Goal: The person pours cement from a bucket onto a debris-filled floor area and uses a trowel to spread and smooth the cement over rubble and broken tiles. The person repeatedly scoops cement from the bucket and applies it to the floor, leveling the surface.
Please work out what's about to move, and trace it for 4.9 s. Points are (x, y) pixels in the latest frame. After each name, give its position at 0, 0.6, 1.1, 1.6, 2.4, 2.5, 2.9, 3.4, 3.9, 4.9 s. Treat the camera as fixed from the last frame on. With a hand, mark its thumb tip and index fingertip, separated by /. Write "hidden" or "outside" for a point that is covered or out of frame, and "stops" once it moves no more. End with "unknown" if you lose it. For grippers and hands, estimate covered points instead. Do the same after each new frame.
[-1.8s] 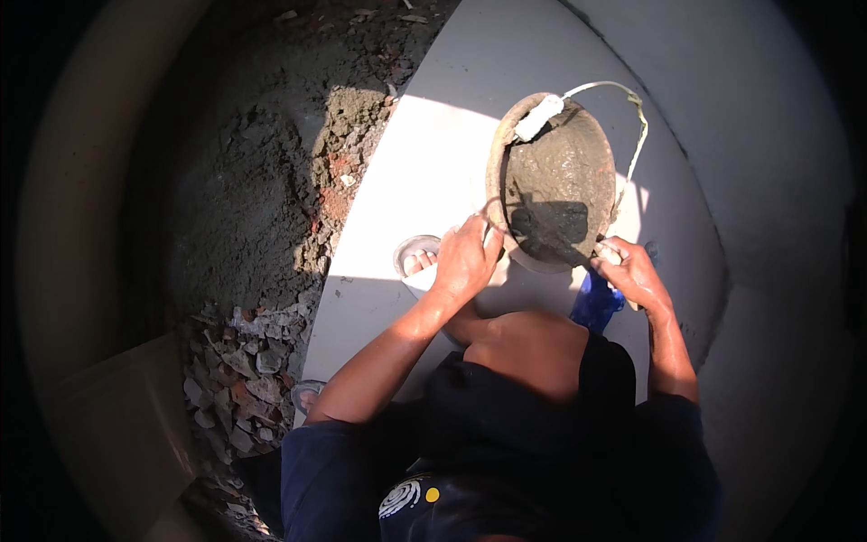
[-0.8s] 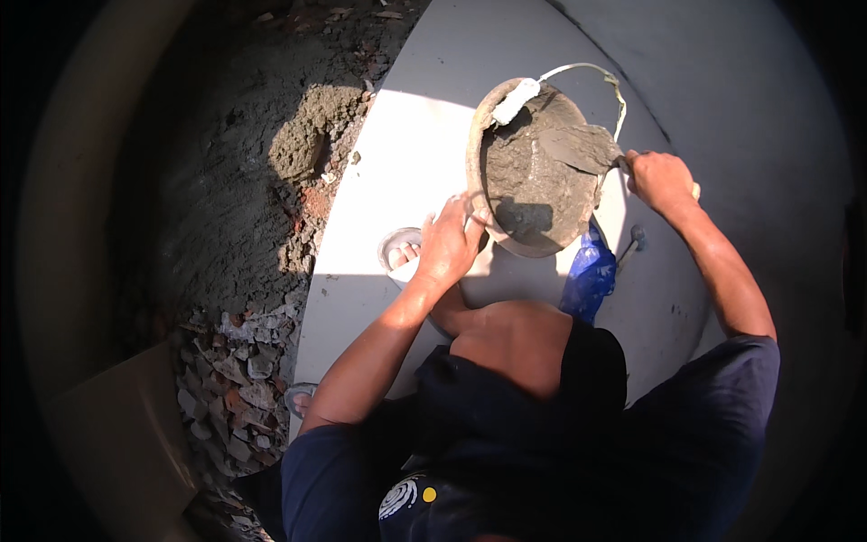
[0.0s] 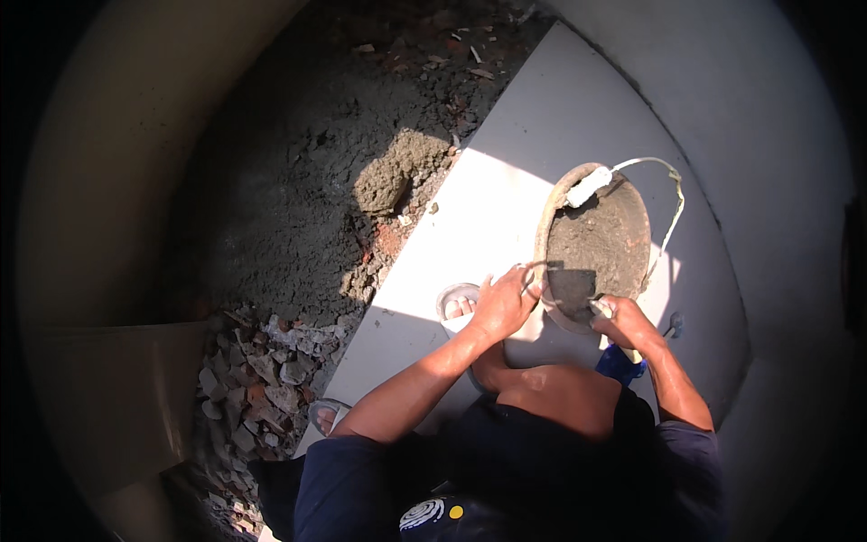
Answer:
cement bucket with white-wrapped handle: (592, 248) (583, 266) (589, 265) (592, 250) (583, 256) (581, 258) (578, 257) (579, 270) (588, 258) (252, 382)
metal trowel with wooden handle: (593, 304) (628, 221) (649, 212) (618, 297) (634, 279) (641, 255) (369, 197) (544, 177) (666, 233) (183, 330)
left hand: (544, 286)/(533, 264) (546, 286)/(534, 273) (544, 287)/(538, 277) (547, 285)/(545, 275) (554, 276)/(546, 257) (555, 275)/(547, 256) (555, 271)/(551, 256) (555, 272)/(538, 250) (566, 213)/(543, 219) (233, 464)/(245, 442)
right hand: (598, 324)/(601, 315) (673, 254)/(676, 252) (704, 263)/(708, 248) (625, 307)/(628, 295) (641, 310)/(639, 308) (665, 301)/(665, 299) (430, 184)/(453, 165) (597, 238)/(603, 219) (663, 250)/(654, 245) (225, 329)/(221, 302)

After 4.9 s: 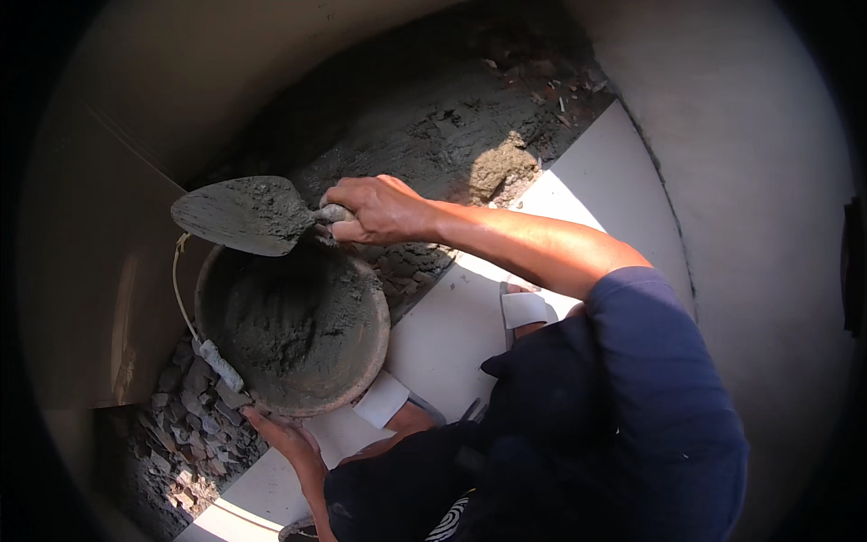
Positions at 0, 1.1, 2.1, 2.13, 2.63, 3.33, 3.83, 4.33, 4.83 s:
cement bucket with white-wrapped handle: (291, 318) (330, 287) (313, 299) (312, 300) (300, 303) (312, 300) (283, 321) (272, 341) (281, 328)
metal trowel with wooden handle: (271, 215) (483, 226) (464, 246) (460, 243) (536, 161) (549, 202) (456, 154) (420, 185) (442, 235)
left hand: (241, 415)/(250, 392) (205, 232)/(148, 211) (221, 244)/(181, 223) (221, 243)/(182, 221) (214, 258)/(181, 242) (233, 253)/(204, 232) (196, 294)/(164, 291) (189, 360)/(178, 368) (191, 347)/(192, 356)
right hand: (345, 229)/(337, 204) (506, 249)/(510, 239) (500, 262)/(499, 256) (496, 267)/(496, 257) (542, 180)/(548, 182) (562, 206)/(560, 224) (469, 169)/(466, 182) (442, 204)/(449, 210) (471, 233)/(481, 229)

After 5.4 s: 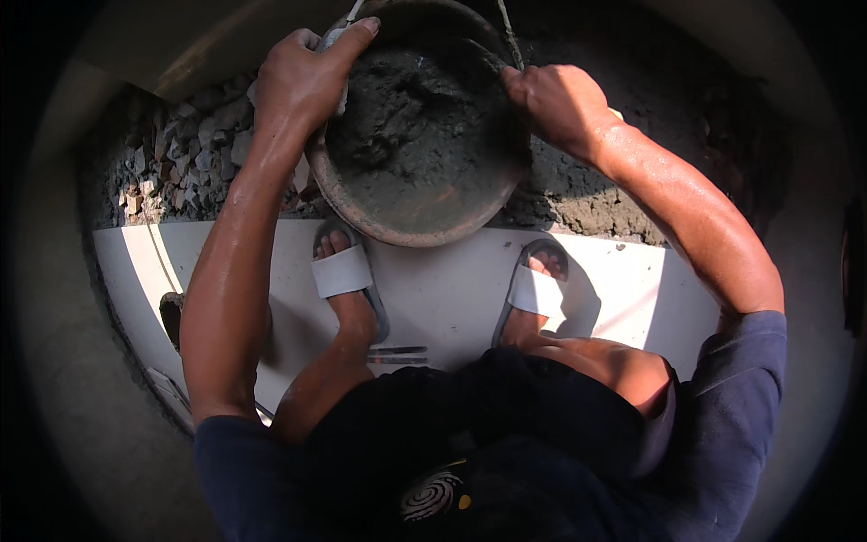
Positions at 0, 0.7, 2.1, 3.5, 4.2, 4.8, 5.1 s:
cement bucket with white-wrapped handle: (417, 122) (360, 133) (361, 148) (355, 159) (357, 150) (355, 155) (352, 156)
metal trowel with wooden handle: (490, 61) (569, 164) (514, 210) (526, 165) (524, 187) (527, 190) (512, 214)
left hand: (375, 28)/(330, 69) (258, 79)/(252, 83) (241, 80)/(243, 67) (225, 93)/(236, 70) (235, 83)/(238, 68) (228, 93)/(239, 69) (222, 94)/(233, 71)
right hand: (528, 96)/(520, 83) (630, 223)/(622, 200) (545, 219)/(565, 217) (548, 175)/(570, 203) (543, 193)/(563, 185) (556, 210)/(573, 206) (542, 236)/(553, 229)

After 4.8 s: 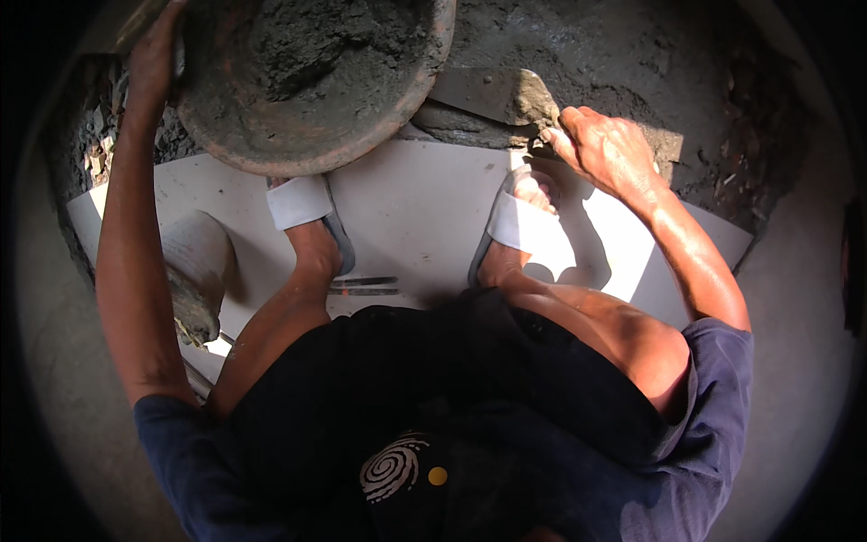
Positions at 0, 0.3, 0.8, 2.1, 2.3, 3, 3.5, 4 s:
cement bucket with white-wrapped handle: (312, 68) (309, 69) (301, 47) (282, 71) (280, 68) (274, 63) (168, 80) (174, 73)
metal trowel with wooden handle: (518, 106) (498, 132) (585, 121) outside outside outside outside (226, 31)
left hand: (162, 28)/outside (156, 31)/(170, 5) (172, 10)/(172, 8) (168, 97)/(171, 103) (168, 86)/(174, 92) (166, 80)/(173, 89) (103, 68)/(117, 76) (109, 73)/(117, 86)
right hand: (552, 133)/(574, 131) (532, 161)/(547, 155) (581, 169)/(591, 170) outside outside (598, 3)/(611, 23) (641, 102)/(661, 84) (249, 58)/(255, 48)

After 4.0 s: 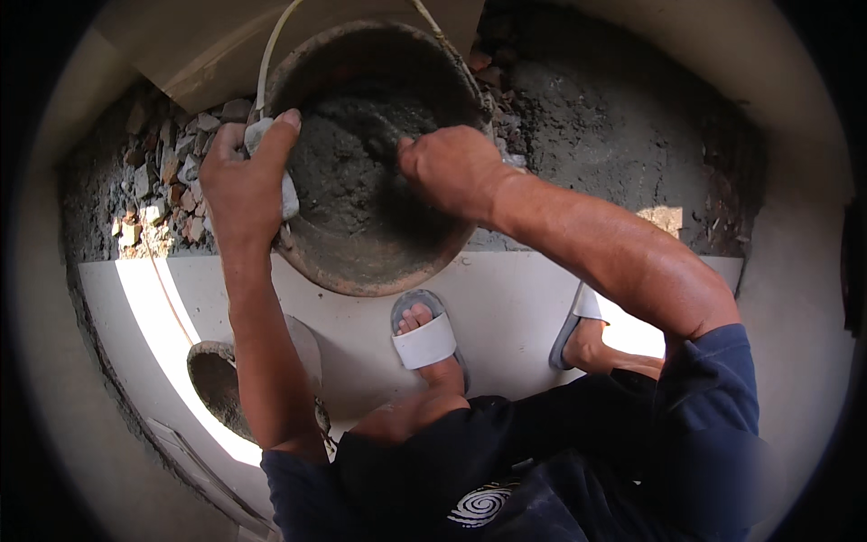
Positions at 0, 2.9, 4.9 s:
metal trowel with wooden handle: (389, 133) (609, 86) (612, 183)
right hand: (422, 168)/(414, 158) (608, 97)/(616, 110) (604, 233)/(617, 228)

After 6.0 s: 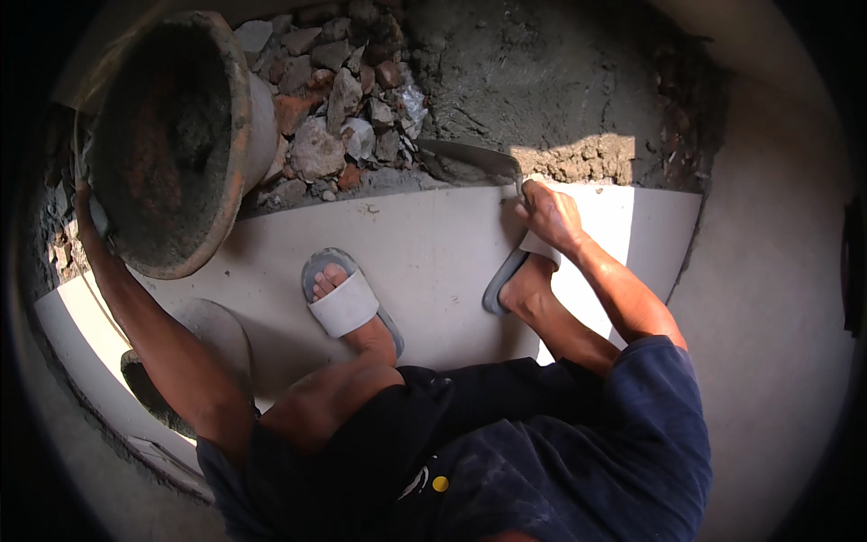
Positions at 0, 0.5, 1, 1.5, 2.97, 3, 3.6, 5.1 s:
cement bucket with white-wrapped handle: hidden hidden (193, 145) (214, 125) (217, 141) (218, 137) (215, 133) (209, 148)
metal trowel with wooden handle: (492, 167) (497, 118) (483, 110) (362, 11) (589, 16) (583, 11) (582, 2) (643, 26)
right hand: (520, 205)/(532, 202) (522, 173)/(535, 168) (519, 136)/(536, 129) (481, 30)/(491, 9) (592, 23)/(585, 28) (587, 15)/(574, 21) (580, 14)/(583, 10) (652, 30)/(653, 33)

